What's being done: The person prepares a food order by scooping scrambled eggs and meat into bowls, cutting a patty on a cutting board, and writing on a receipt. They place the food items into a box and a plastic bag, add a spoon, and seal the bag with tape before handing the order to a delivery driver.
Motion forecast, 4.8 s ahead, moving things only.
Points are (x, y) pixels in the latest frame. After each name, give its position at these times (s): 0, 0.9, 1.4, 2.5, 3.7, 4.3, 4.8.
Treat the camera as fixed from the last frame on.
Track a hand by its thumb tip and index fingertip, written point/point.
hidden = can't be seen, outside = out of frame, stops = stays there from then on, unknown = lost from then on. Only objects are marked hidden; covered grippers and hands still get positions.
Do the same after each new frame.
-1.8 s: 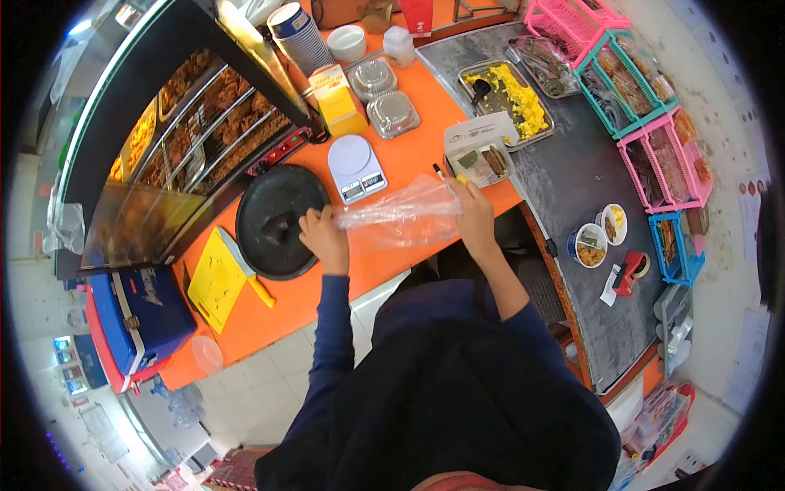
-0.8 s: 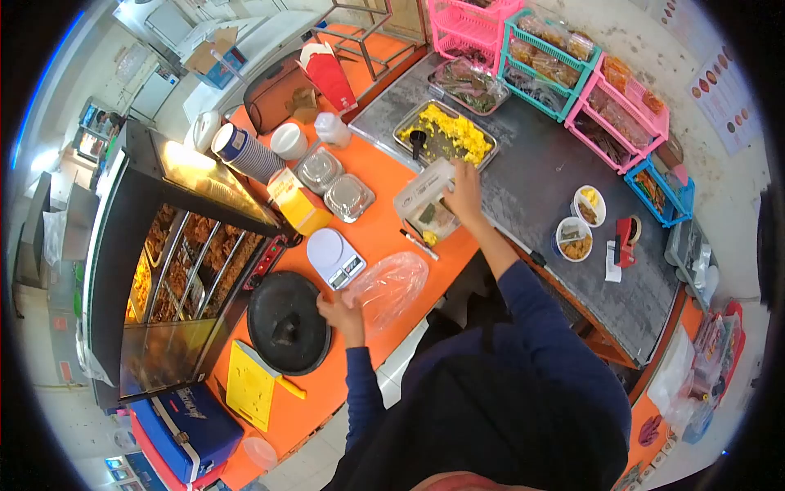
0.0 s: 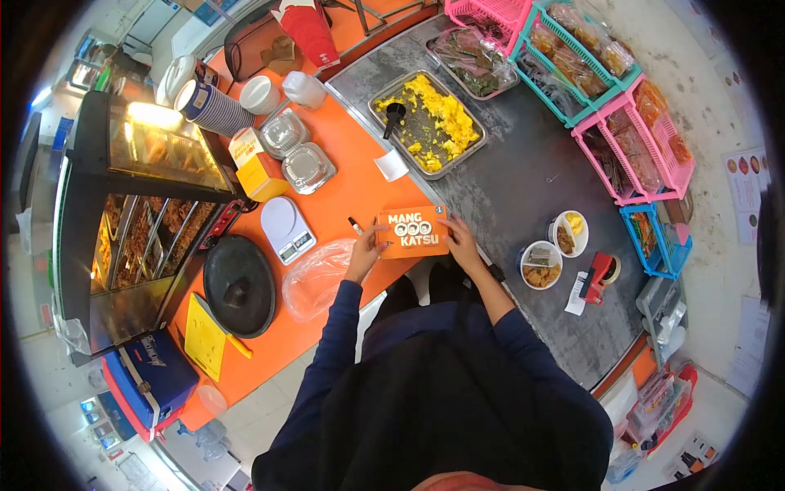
orange Mang Katsu food box: (412, 232) (422, 233) (440, 228) (519, 221) (294, 301) (314, 299) (305, 294)
left hand: (387, 240)/(387, 221) (414, 259)/(429, 233) (424, 244)/(439, 213) (508, 244)/(524, 207) (314, 311)/(293, 291) (292, 313)/(278, 285) (313, 317)/(297, 281)
right hand: (444, 231)/(440, 214) (429, 254)/(417, 217) (609, 292)/(611, 291) (499, 245)/(504, 228) (300, 323)/(270, 284) (336, 303)/(305, 287) (328, 300)/(289, 283)

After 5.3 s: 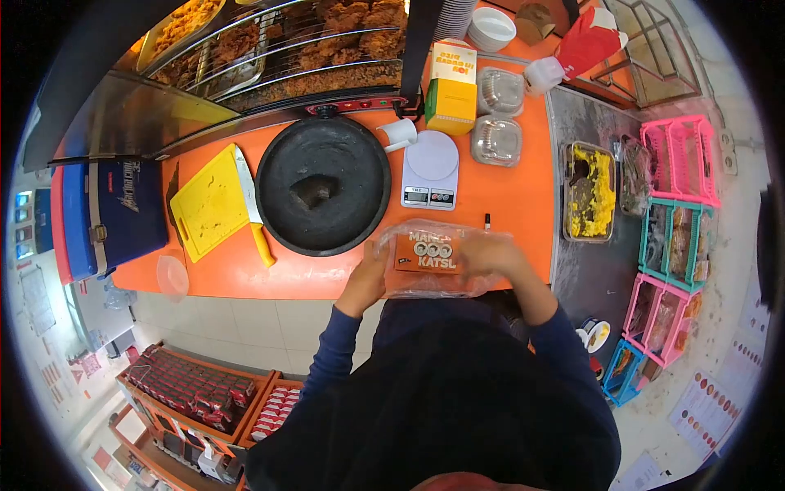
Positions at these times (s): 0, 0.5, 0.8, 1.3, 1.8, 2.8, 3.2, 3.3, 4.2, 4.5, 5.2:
clear plastic carrier bag: (432, 260) (438, 261) (441, 265) (558, 391) (554, 456) (581, 478) (581, 478) (581, 478) (581, 478) (557, 450) (554, 414)
orange Mang Katsu food box: (429, 250) (429, 250) (428, 250) (541, 346) (545, 441) (551, 428) stops
printed order receipt: (399, 134) (418, 209) (439, 249) (558, 373) (556, 454) (602, 464) (596, 478) (596, 479) (567, 479) (549, 451) (555, 440)
wrapped black plastic spoon: hidden hidden hidden hidden hidden (606, 438) (606, 438) (606, 438) (606, 438) (606, 434) outside
left hand: (377, 271)/(390, 236) (378, 269)/(389, 232) (377, 279)/(393, 238) (509, 382)/(537, 358) (557, 438)/(570, 431) (597, 466)/(615, 454) (586, 481)/(606, 472) (584, 483)/(607, 473) (562, 478)/(572, 476) (547, 448)/(552, 444) (549, 417)/(562, 412)
right hand: (473, 267)/(458, 261) (423, 199)/(406, 191) (459, 234)/(460, 225) (573, 372)/(565, 361) (562, 458)/(558, 457) (592, 461)/(591, 459) (585, 432)/(588, 432) (586, 433)/(586, 432) (590, 434)/(594, 432) (597, 417)/(605, 415) outside

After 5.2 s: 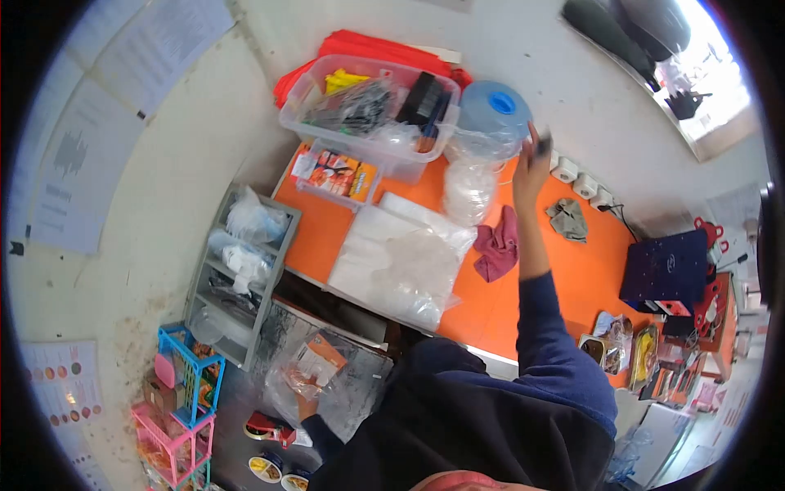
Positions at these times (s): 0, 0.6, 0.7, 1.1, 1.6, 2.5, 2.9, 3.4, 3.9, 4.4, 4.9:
wrapped black plastic spoon: (542, 146) (517, 84) (521, 80) (521, 78) (525, 76) (527, 75) (526, 76) (514, 100) (465, 251) (395, 392) (255, 472)
silver drink can: hidden hidden hidden hidden hidden hidden (475, 166) (473, 272) (430, 314) (404, 322) (292, 420)
left hand: (315, 373)/(291, 361) (516, 154)/(515, 129) (504, 170)/(494, 159) (479, 156)/(475, 149) (486, 165)/(488, 158) (499, 139)/(488, 125) (477, 153)/(469, 157) (466, 234)/(473, 237) (419, 300)/(421, 295) (316, 443)/(298, 440) (273, 440)/(270, 432)
right hand: (527, 136)/(536, 122) (503, 101)/(505, 80) (507, 96)/(506, 78) (506, 95)/(505, 78) (508, 90)/(508, 76) (509, 89)/(507, 79) (511, 87)/(511, 78) (503, 109)/(501, 89) (455, 263)/(448, 238) (411, 307)/(385, 315) (288, 444)/(273, 417)

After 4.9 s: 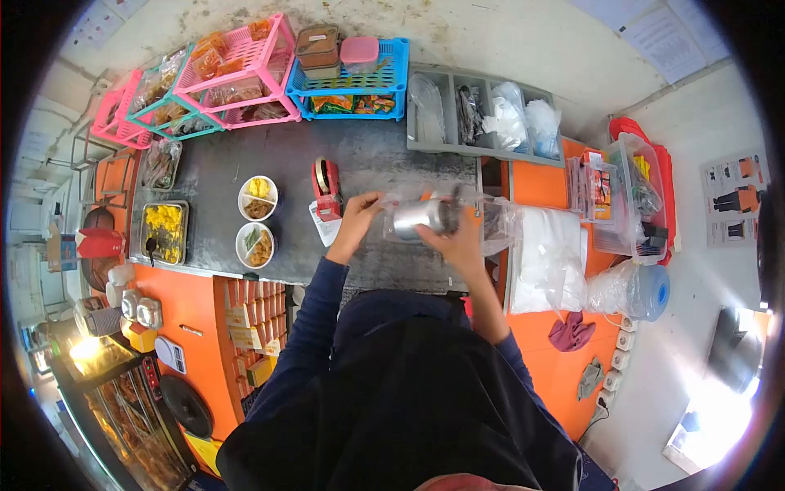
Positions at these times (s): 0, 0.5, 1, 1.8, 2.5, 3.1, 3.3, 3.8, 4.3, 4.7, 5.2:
clear plastic carrier bag: (444, 221) (425, 209) (443, 217) (431, 229) (427, 216) (457, 248) (435, 211) (428, 222) (422, 231) stops
orange Mang Katsu food box: (450, 216) (450, 216) (445, 211) (455, 207) (455, 207) (477, 224) (439, 223) (435, 207) stops
printed order receipt: (446, 205) (446, 205) (446, 205) (446, 205) (446, 205) (451, 220) (454, 226) (424, 194) stops
silver drink can: (422, 218) (404, 204) hidden hidden (387, 222) stops
left hand: (387, 203)/(394, 197) (380, 187)/(386, 173) (396, 178)/(387, 134) (427, 221)/(425, 212) (437, 221)/(449, 201) (452, 229)/(473, 207) (442, 201)/(447, 190) (420, 225)/(423, 213) (417, 243)/(419, 224) (412, 249)/(419, 228) (413, 241)/(418, 221)
right hand: (424, 225)/(441, 198) (397, 217)/(411, 194) (449, 230)/(462, 205) (427, 221)/(434, 214) (416, 212)/(426, 201) (410, 194)/(415, 200) (459, 162)/(455, 172) (435, 214)/(423, 214) (433, 125)/(434, 127) (425, 125)/(427, 127) (433, 126)/(433, 126)

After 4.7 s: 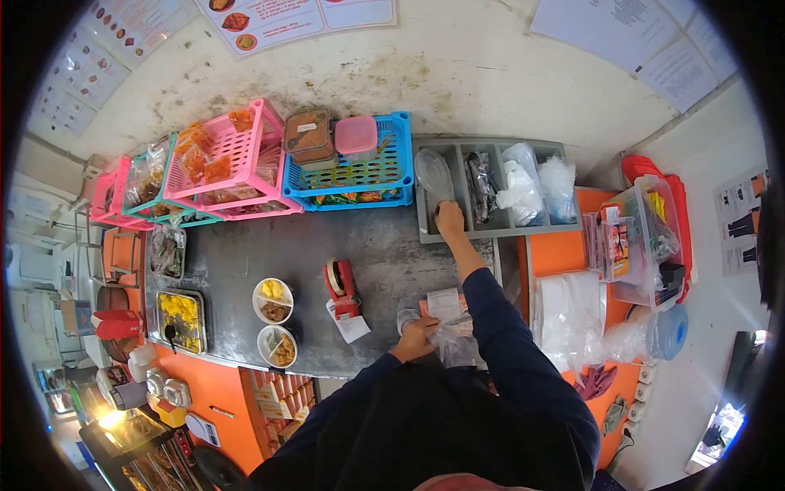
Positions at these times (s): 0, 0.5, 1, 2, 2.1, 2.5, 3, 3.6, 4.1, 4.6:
clear plastic carrier bag: (444, 329) (446, 327) (444, 309) (450, 317) (447, 311) (444, 317) (444, 321) (444, 322) (447, 322) (450, 312)
left hand: (434, 345)/(440, 324) (435, 338)/(438, 317) (443, 314)/(432, 310) (446, 328)/(442, 315) (442, 322)/(435, 310) (434, 331)/(437, 314) (431, 334)/(439, 315) (432, 331)/(438, 312) (434, 328)/(435, 313) (441, 319)/(437, 306)
right hand: (436, 206)/(438, 207) (444, 210)/(444, 210) (450, 327)/(450, 322) (427, 328)/(437, 317) (433, 320)/(447, 310) (451, 327)/(462, 313) (447, 323)/(461, 310) (445, 325)/(460, 311) (446, 315)/(457, 296) (449, 309)/(453, 290)

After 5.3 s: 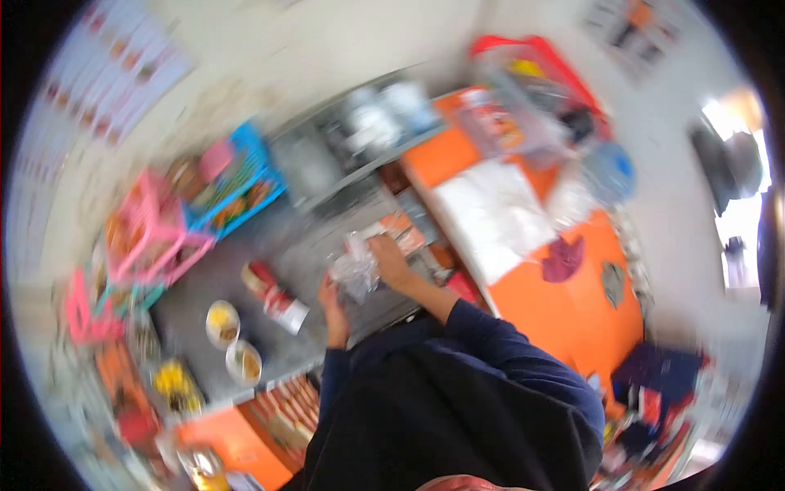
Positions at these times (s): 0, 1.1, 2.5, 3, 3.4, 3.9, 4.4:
clear plastic carrier bag: (365, 258) (718, 187) hidden hidden hidden hidden hidden
paper bowl of fried food: (244, 362) hidden (251, 356) (305, 349) (340, 265) (312, 254) (312, 254)
round clear plastic lid: hidden hidden hidden (295, 153) (304, 137) (306, 171) (286, 195)
left hand: (334, 282)/(327, 270) (461, 270)/(462, 268) (233, 363)/(232, 354) (283, 357)/(279, 345) (321, 272)/(316, 263) (292, 217)/(290, 207) (281, 226)/(280, 217)
right hand: (367, 252)/(361, 240) (734, 209)/(744, 207) (367, 249)/(366, 243) (299, 164)/(295, 148) (320, 139)/(313, 138) (333, 175)/(321, 171) (317, 198)/(311, 196)

